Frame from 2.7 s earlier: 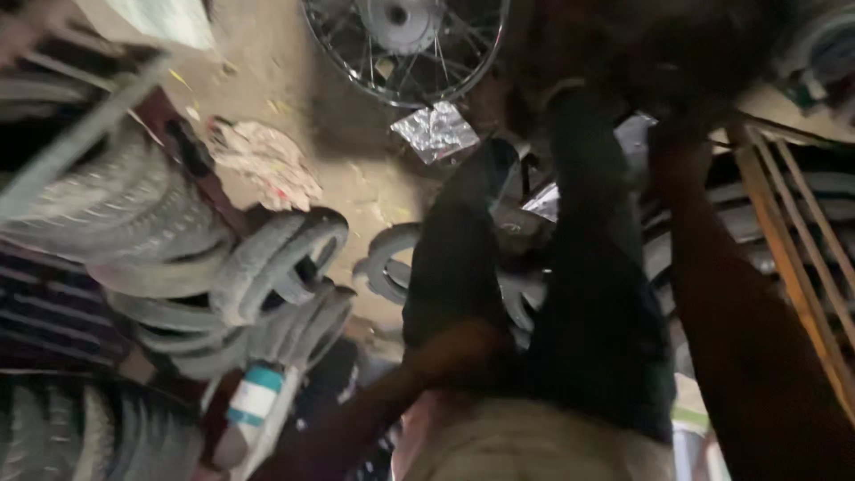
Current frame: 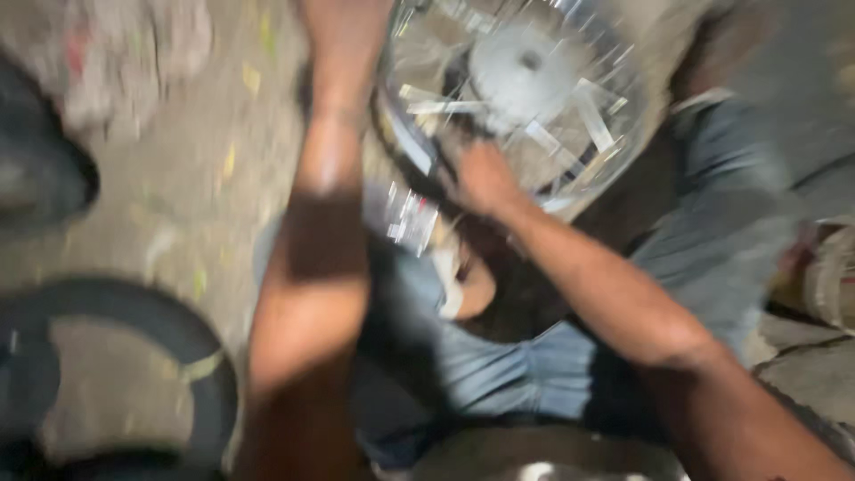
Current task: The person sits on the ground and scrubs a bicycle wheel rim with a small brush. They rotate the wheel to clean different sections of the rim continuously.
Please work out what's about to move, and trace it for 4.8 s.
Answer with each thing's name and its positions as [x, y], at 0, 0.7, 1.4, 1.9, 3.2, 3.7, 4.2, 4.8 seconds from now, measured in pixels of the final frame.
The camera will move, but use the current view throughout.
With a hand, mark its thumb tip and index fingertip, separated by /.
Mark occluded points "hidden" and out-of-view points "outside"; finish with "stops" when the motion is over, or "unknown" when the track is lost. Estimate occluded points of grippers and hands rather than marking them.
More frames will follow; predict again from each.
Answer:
silver spoked wheel rim: [514, 87] [463, 250] [461, 244] [454, 232] [457, 221] [456, 231] [465, 225] [469, 227]
small flat metal hand tool: hidden hidden [486, 228] [488, 205] [486, 245] [480, 250] [488, 238] [490, 224]
left hand: outside [455, 236]/[452, 230] [462, 236]/[466, 236] [457, 232]/[460, 228] [460, 236]/[461, 230] [452, 224]/[457, 228] [460, 228]/[462, 232] [463, 227]/[464, 231]
right hand: [440, 173]/[441, 136] [482, 251]/[466, 246] [493, 232]/[492, 238] [481, 208]/[480, 201] [486, 251]/[491, 253] [481, 252]/[482, 258] [486, 243]/[485, 241] [487, 235]/[500, 233]

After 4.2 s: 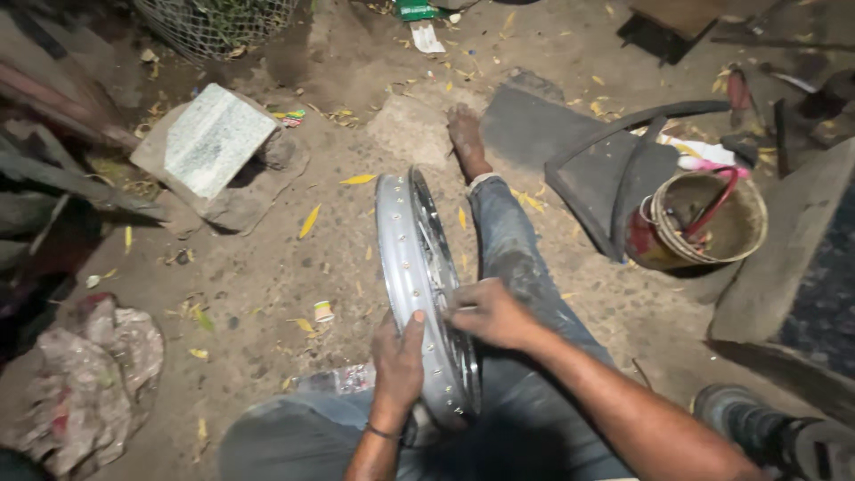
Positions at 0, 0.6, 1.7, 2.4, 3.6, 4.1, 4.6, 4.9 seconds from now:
small flat metal hand tool: [458, 310] [460, 295] [466, 318] [451, 317] [460, 341] [462, 318] [444, 264] [442, 265]
left hand: [417, 313]/[423, 308] [421, 316]/[425, 309] [419, 314]/[424, 308] [413, 326]/[393, 299] [416, 313]/[426, 292] [418, 318]/[423, 309] stops
right hand: [455, 318]/[454, 313] [456, 311]/[472, 306] [459, 321]/[464, 324] [456, 321]/[459, 322] [457, 342]/[455, 360] [457, 323]/[458, 315] [446, 280]/[443, 251] [446, 277]/[440, 239]

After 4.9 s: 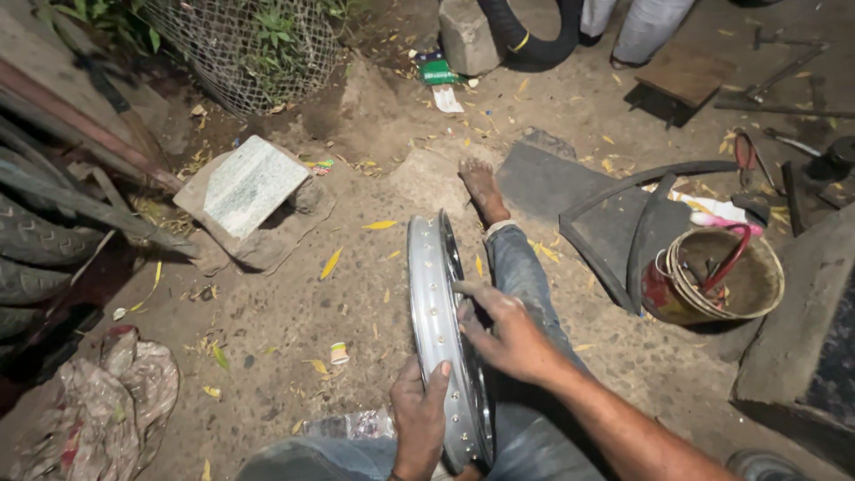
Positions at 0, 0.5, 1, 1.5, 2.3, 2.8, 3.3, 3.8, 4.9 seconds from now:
small flat metal hand tool: [468, 310] [478, 366] [482, 364] [470, 348] [471, 355] [474, 357] [466, 317] [486, 369] [471, 358]
left hand: [446, 363]/[451, 351] [443, 372]/[439, 359] [445, 391]/[449, 372] [446, 386]/[449, 369] [435, 343]/[449, 340] [438, 351]/[440, 343] [446, 354]/[452, 335] [440, 350]/[440, 329] [438, 355]/[451, 348]
right hand: [471, 322]/[466, 285] [470, 377]/[466, 365] [471, 375]/[463, 364] [479, 360]/[481, 350] [479, 366]/[485, 374] [475, 365]/[487, 364] [460, 312]/[462, 323] [477, 355]/[482, 374] [469, 350]/[474, 355]

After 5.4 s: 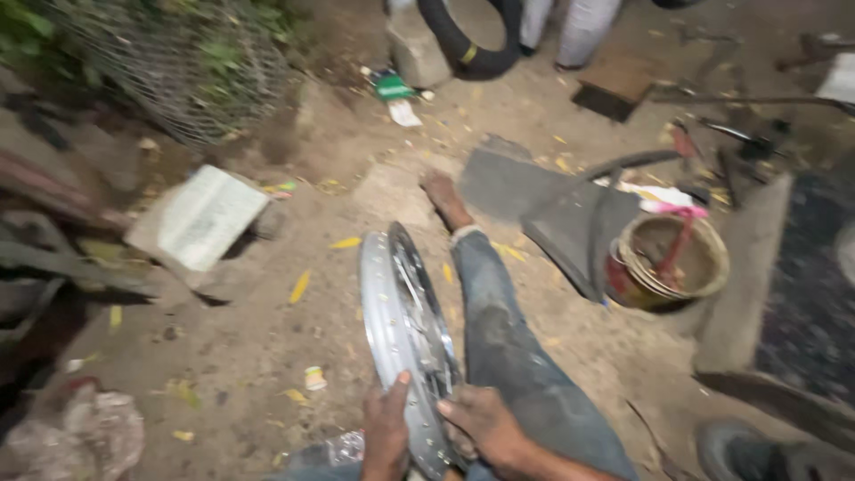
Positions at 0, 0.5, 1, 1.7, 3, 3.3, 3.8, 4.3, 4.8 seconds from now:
silver spoked wheel rim: [412, 347] [427, 345] [420, 358] [423, 349] [427, 348] [422, 342] [427, 356] [427, 358] [417, 354]
small flat metal hand tool: [448, 414] [470, 378] [444, 380] [455, 386] [460, 387] [452, 394] [455, 379] [441, 339] [452, 371]
left hand: [404, 374]/[414, 360] [420, 391]/[419, 372] [420, 401]/[419, 382] [418, 400]/[414, 393] [431, 403]/[434, 388] [421, 397]/[426, 388] [417, 376]/[425, 366] [417, 380]/[427, 370] [415, 390]/[409, 377]
right hand: [441, 399]/[448, 411] [466, 385]/[460, 375] [450, 388]/[444, 376] [456, 412]/[468, 401] [459, 397]/[467, 385] [449, 413]/[453, 398] [449, 386]/[462, 389] [431, 341]/[439, 346] [461, 375]/[461, 369]

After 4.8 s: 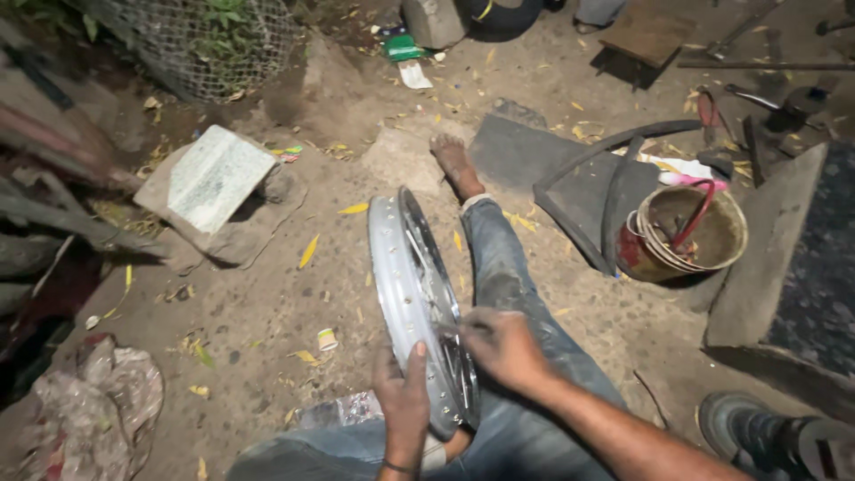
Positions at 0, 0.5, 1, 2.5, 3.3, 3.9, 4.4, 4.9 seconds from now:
small flat metal hand tool: [458, 329] [446, 297] [466, 375] [461, 358] [447, 312] [469, 351] [458, 350] [466, 355]
left hand: [420, 346]/[414, 333] [422, 353]/[432, 342] [419, 333]/[428, 322] [424, 348]/[424, 338] [433, 373]/[431, 354] [423, 360]/[434, 347] [419, 356]/[424, 347] [419, 356]/[431, 349]
right hand: [467, 332]/[467, 327] [436, 296]/[439, 298] [458, 368]/[464, 383] [457, 365]/[460, 358] [455, 336]/[459, 323] [472, 363]/[481, 358] [449, 358]/[462, 355] [461, 348]/[466, 357]

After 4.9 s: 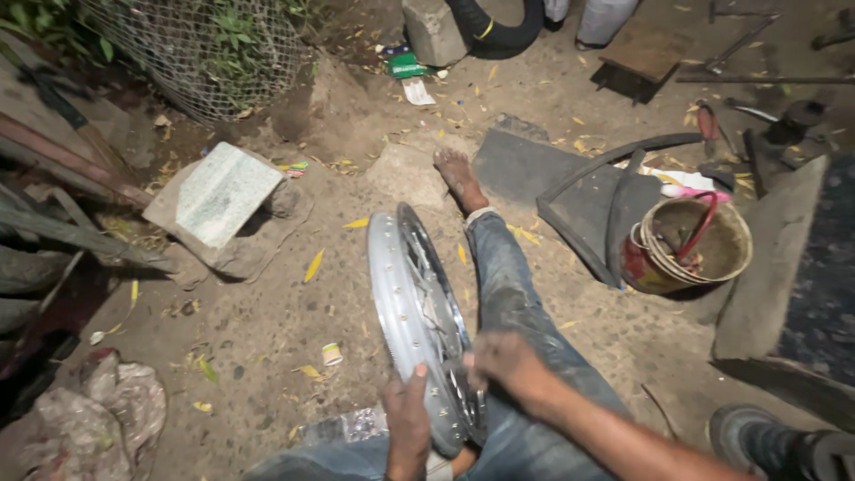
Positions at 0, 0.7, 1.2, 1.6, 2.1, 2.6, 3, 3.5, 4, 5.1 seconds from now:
small flat metal hand tool: [464, 363] [477, 357] [461, 326] [456, 341] [444, 302] [447, 316] [453, 333] [461, 358] [460, 352] [451, 316]
left hand: [417, 366]/[430, 359] [425, 365]/[420, 345] [425, 364]/[439, 368] [421, 365]/[436, 363] [432, 370]/[437, 357] [427, 365]/[418, 331] [419, 366]/[421, 339] [427, 356]/[416, 319] [421, 358]/[425, 338] [423, 358]/[424, 354]
right hand: [459, 357]/[464, 366] [470, 352]/[478, 355] [453, 342]/[468, 333] [453, 349]/[472, 340] [433, 299]/[436, 305] [433, 290]/[434, 292] [459, 415]/[475, 390] [456, 373]/[456, 354] [460, 363]/[455, 352] [448, 316]/[450, 306]

